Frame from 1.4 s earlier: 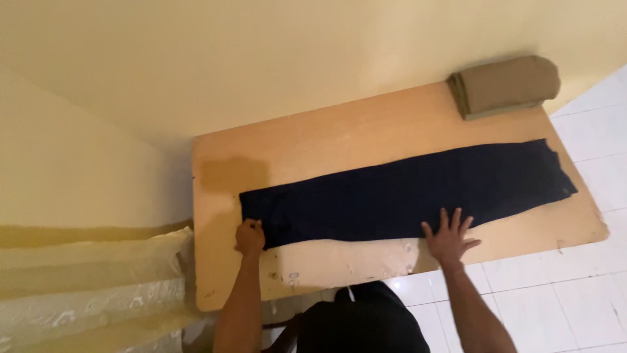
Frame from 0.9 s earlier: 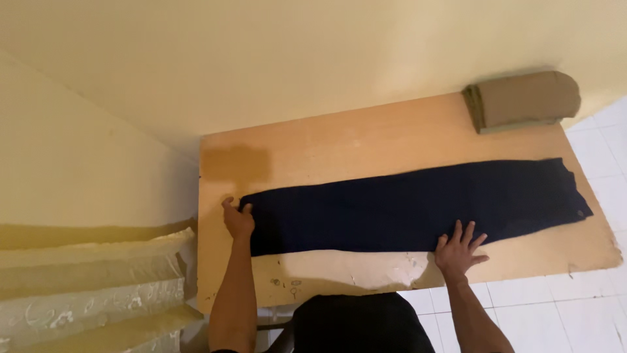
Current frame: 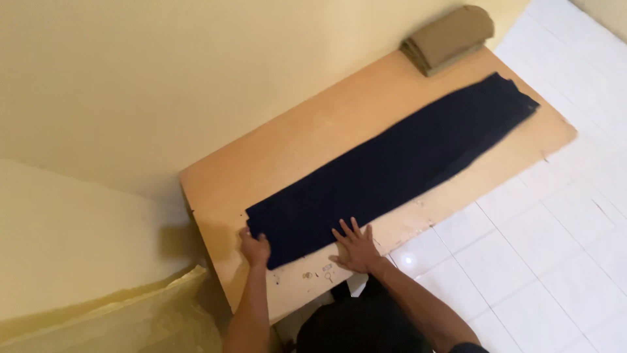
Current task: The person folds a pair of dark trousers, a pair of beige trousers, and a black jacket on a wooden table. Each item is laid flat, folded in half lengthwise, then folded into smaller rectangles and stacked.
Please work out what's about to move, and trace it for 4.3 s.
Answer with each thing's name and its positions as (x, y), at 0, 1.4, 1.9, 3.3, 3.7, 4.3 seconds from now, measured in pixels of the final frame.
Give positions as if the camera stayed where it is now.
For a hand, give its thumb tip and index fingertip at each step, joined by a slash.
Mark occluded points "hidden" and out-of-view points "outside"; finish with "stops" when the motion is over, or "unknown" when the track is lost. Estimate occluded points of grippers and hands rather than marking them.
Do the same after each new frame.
dark navy trousers: (392, 172) (399, 165) (399, 165) (399, 165) (395, 168) (398, 157)
left hand: (262, 233)/(247, 226) (438, 166)/(423, 147) (430, 163)/(415, 146) (304, 213)/(286, 198) (299, 196)/(296, 189) (269, 190)/(267, 190)
right hand: (331, 259)/(332, 231) (447, 149)/(447, 130) (455, 126)/(460, 109) (407, 166)/(416, 147) (359, 164)/(355, 152) (359, 146)/(357, 138)

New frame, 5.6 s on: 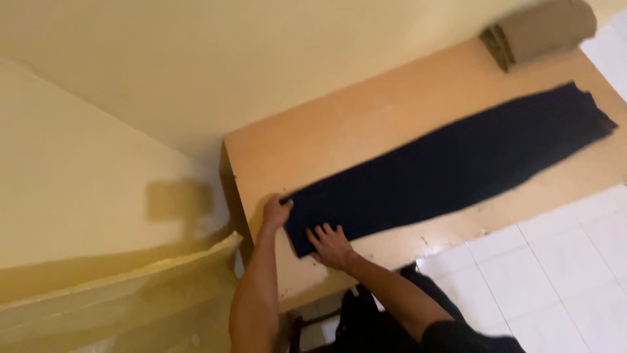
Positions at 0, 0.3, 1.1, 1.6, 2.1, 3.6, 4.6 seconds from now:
dark navy trousers: (446, 169) (438, 178) (476, 164) (475, 166) (467, 166) (442, 178) (445, 189)
left hand: (293, 206)/(285, 205) (286, 207)/(279, 197) (358, 160)/(359, 154) (401, 164)/(402, 153) (405, 163)/(403, 145) (353, 241)/(352, 225) (377, 243)/(380, 220)
right hand: (310, 259)/(306, 231) (293, 265)/(284, 237) (382, 214)/(385, 205) (409, 206)/(414, 209) (422, 212)/(425, 224) (395, 292)/(397, 266) (433, 249)/(453, 233)

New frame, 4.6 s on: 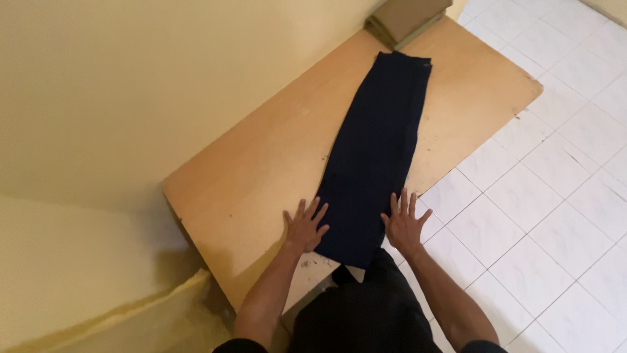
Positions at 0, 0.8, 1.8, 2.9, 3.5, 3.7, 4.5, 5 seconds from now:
dark navy trousers: (374, 157) (371, 149) (382, 136) (382, 126) (382, 136) (381, 139) (381, 150) (384, 146)
left hand: (327, 227)/(324, 204) (305, 242)/(316, 233) (348, 151)/(338, 136) (331, 194)/(338, 173) (326, 193)/(334, 180) (332, 178)/(336, 164) (345, 150)/(343, 137) (358, 152)/(357, 141)
right hand: (380, 215)/(393, 194) (360, 255)/(356, 243) (389, 173)/(399, 163) (389, 194)/(390, 174) (394, 210)/(397, 195) (406, 195)/(416, 180) (404, 176)/(415, 165) (385, 188)/(397, 168)

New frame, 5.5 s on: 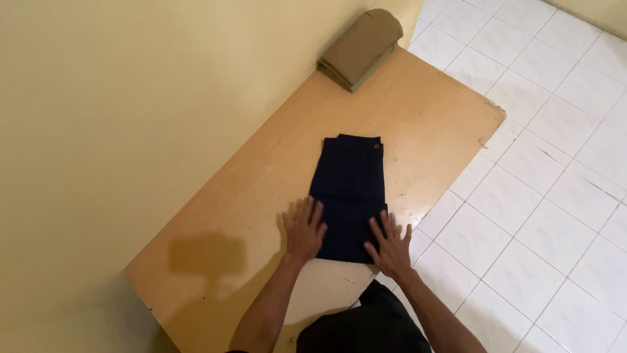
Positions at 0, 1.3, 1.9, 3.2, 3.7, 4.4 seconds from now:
dark navy trousers: (349, 201) (344, 227) (340, 203) (356, 228) (366, 235) (412, 160)
left hand: (326, 223)/(320, 200) (306, 207)/(305, 191) (307, 185)/(283, 180) (316, 239)/(311, 247) (340, 238)/(319, 232) (368, 156)/(360, 141)
right hand: (364, 239)/(374, 213) (384, 207)/(387, 195) (371, 187)/(390, 183) (370, 261)/(349, 251) (380, 290)/(364, 276) (412, 181)/(428, 145)

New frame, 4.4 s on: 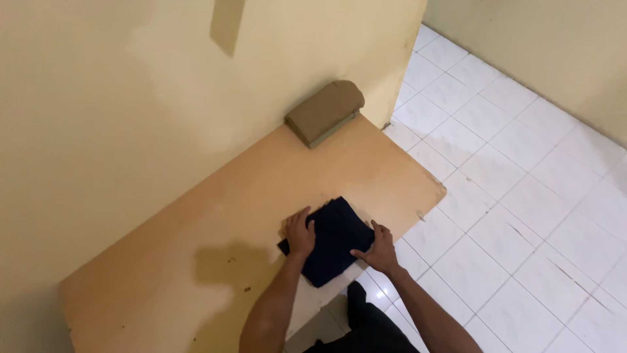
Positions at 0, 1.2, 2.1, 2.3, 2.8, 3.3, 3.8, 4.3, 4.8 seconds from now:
dark navy trousers: (331, 240) (323, 118) (318, 95) stops
left hand: (313, 222)/(308, 206) (311, 128)/(278, 125) (309, 185)/(290, 183) (324, 240)/(308, 231) outside outside outside outside outside
right hand: (351, 253)/(374, 221) (338, 109)/(351, 98) (336, 165)/(332, 147) (345, 214)/(336, 200) (312, 277)/(306, 264) outside outside outside outside

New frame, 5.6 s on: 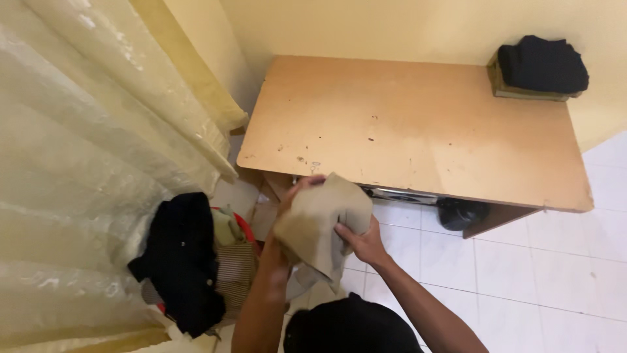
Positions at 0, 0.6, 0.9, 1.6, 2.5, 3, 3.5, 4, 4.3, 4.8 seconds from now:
beige trousers: (323, 226) (378, 150) (395, 134) (373, 141) (392, 174) (395, 174) (420, 152) (411, 168) (414, 153) (409, 147)
left hand: (311, 190)/(322, 188) (371, 222)/(368, 211) (336, 152)/(326, 133) (361, 110)/(373, 94) (367, 128)/(363, 131) (355, 141)/(361, 131) (362, 65)/(367, 58) (305, 102)/(295, 100) (302, 94)/(291, 98) (286, 64)/(269, 58)
right hand: (338, 225)/(342, 210) (400, 117)/(401, 106) (441, 95)/(438, 89) (461, 145)/(458, 161) (509, 169)/(508, 177) (476, 164)/(484, 150) (505, 91)/(513, 78) (422, 144)/(443, 131) (384, 143)/(394, 130) (340, 149)/(356, 135)

